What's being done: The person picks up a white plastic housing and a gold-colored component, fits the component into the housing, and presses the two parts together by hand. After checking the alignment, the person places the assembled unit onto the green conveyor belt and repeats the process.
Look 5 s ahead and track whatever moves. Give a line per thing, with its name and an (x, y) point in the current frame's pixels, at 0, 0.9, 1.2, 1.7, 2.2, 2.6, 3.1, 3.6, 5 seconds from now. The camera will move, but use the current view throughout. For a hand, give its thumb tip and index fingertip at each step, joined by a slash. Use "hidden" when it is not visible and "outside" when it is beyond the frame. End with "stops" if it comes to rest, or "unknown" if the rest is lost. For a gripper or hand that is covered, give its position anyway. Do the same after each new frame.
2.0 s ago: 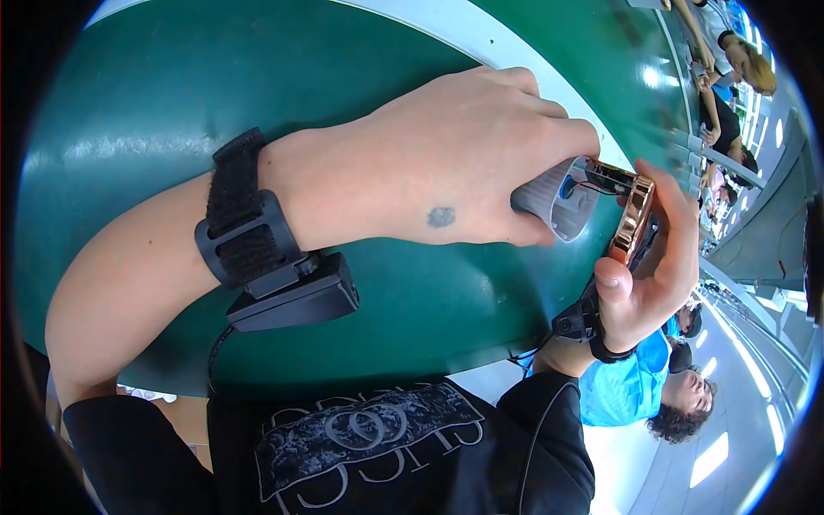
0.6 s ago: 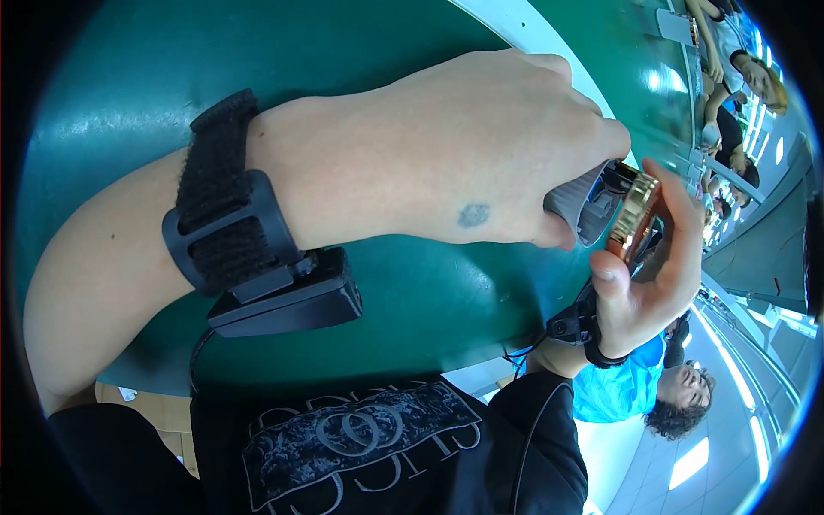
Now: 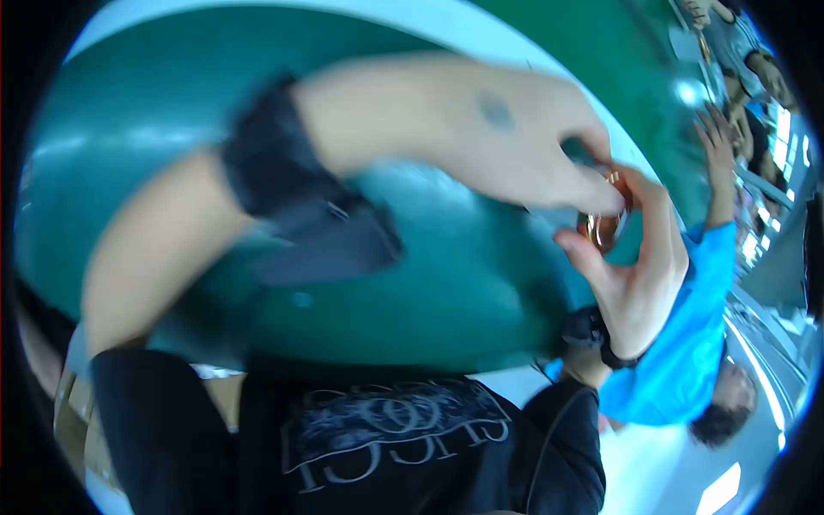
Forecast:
white plastic housing: (566, 216) (647, 102) (654, 111) (681, 134) stops
gold speaker cap: (605, 212) (671, 109) (680, 112) (703, 140) stops
white plastic housing: hidden hidden outside (534, 208) (535, 199) (533, 172) (542, 172) (541, 172) (512, 163)
gold speaker cap: hidden hidden hidden (655, 204) (656, 198) (651, 206) (661, 185) (641, 231) (525, 157)
left hand: (593, 222)/(580, 187) outside unknown
right hand: (558, 243)/(625, 177) (636, 99)/(675, 89) (649, 98)/(706, 92) (557, 199)/(603, 101) (627, 183)/(640, 121) (608, 204)/(637, 125) (607, 182)/(600, 102) (521, 220)/(623, 108) (502, 231)/(581, 100)

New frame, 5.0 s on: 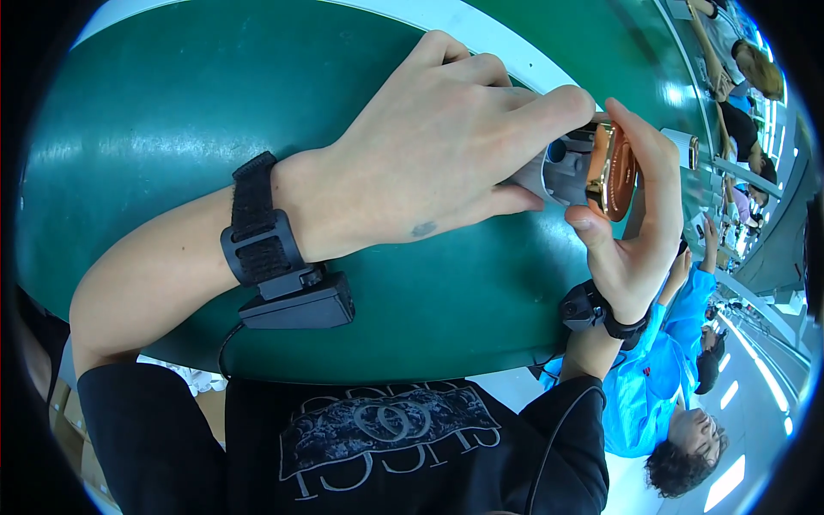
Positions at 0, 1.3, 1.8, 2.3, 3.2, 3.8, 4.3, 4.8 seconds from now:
white plastic housing: (551, 167) (541, 153) (557, 173) (568, 179) (512, 216) (512, 233) (520, 207) (500, 155)
gold speaker cap: (612, 170) (573, 178) (586, 210) (556, 227) (552, 195) (541, 198) (559, 176) (545, 131)
left hand: (524, 201)/(577, 116) (594, 167)/(582, 142) (580, 225)/(606, 165) (515, 227)/(607, 176) (521, 267)/(536, 160) (492, 286)/(527, 160) (508, 243)/(527, 128) (545, 177)/(536, 102)
right hand: (545, 237)/(612, 108) (516, 184)/(583, 109) (587, 234)/(647, 121) (526, 259)/(585, 117) (567, 226)/(542, 139) (587, 233)/(521, 135) (589, 206)/(557, 134) (559, 196)/(560, 144)

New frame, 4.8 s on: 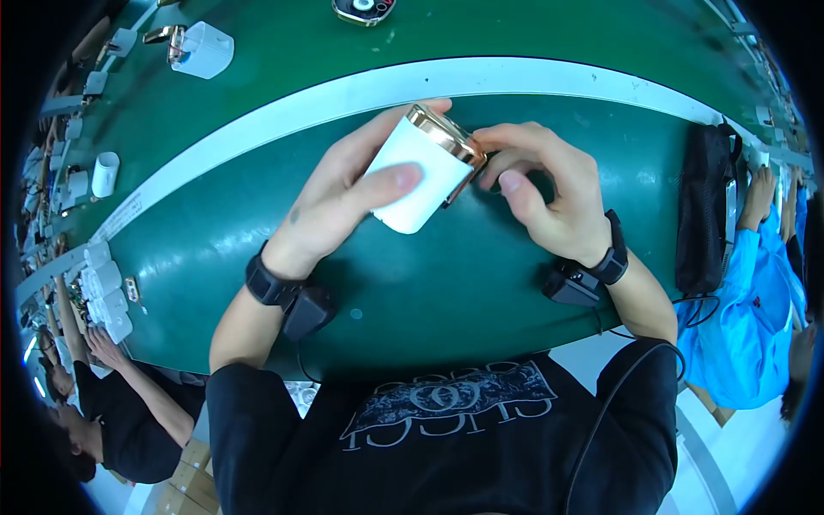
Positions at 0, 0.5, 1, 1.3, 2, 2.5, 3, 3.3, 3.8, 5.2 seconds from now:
white plastic housing: (417, 176) (425, 198) (436, 197) (441, 178) hidden hidden hidden hidden hidden hidden
gold speaker cap: (447, 134) (464, 147) (466, 153) (472, 138) hidden hidden hidden hidden hidden hidden
white plastic housing: outside outside outside outside outside outside outside outside (454, 59) (534, 164)
gold speaker cap: (363, 9) (363, 9) (363, 9) (363, 9) (363, 9) (363, 9) (363, 9) outside (445, 86) (465, 221)
left hand: (441, 180)/(445, 107) (406, 148)/(468, 150) (470, 199)/(441, 131) (474, 187)/(451, 127) unknown
right hand: (503, 173)/(479, 129) (502, 198)/(490, 144) (507, 179)/(487, 146) (509, 168)/(486, 133) (528, 73)/(512, 72) (501, 91)/(492, 92) (479, 56)/(487, 29) outside (522, 20)/(462, 28) (582, 124)/(550, 84)

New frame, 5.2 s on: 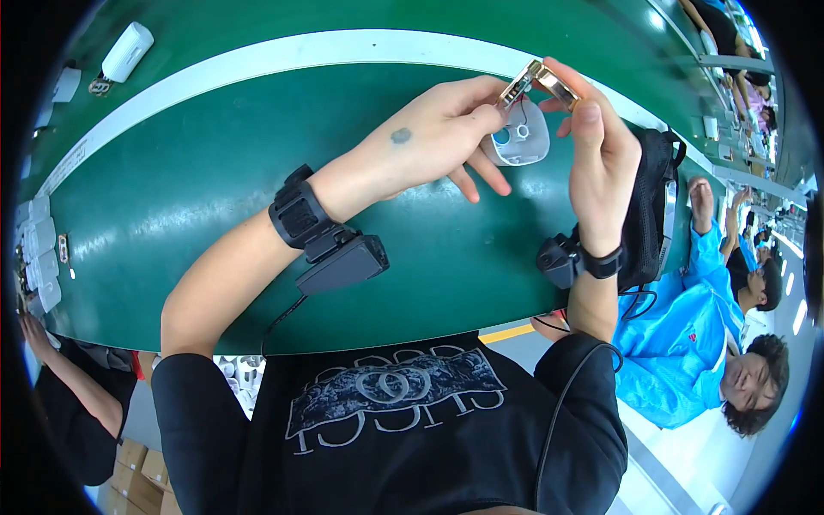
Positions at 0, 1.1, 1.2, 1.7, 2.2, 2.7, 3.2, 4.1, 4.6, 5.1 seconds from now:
white plastic housing: (518, 134) (492, 140) (492, 141) (495, 135) (484, 138) (482, 143) (550, 12) (510, 15) stops
gold speaker cap: (554, 85) (531, 130) (531, 129) (534, 121) (517, 134) (509, 138) (570, 1) (542, 0) stops
white plastic housing: outside outside outside outside outside outside outside (335, 178) (354, 183) (354, 192)
gold speaker cap: hidden hidden hidden hidden hidden hidden outside (428, 92) (430, 117) (418, 121)
left hand: (518, 106)/(521, 110) (501, 182)/(505, 113) (501, 182)/(505, 114) (500, 173)/(512, 105) (511, 148)/(522, 116) (502, 109)/(503, 85) (518, 0)/outside (381, 188)/(408, 111) (398, 143)/(425, 122) (411, 160)/(430, 133)
right hand: (576, 96)/(547, 65) (506, 177)/(556, 107) (507, 178)/(557, 107) (507, 170)/(558, 106) (509, 169)/(535, 114) (498, 169)/(515, 110) (563, 21)/outside (472, 65)/(418, 51) (454, 140)/(423, 70) (460, 114)/(428, 93)

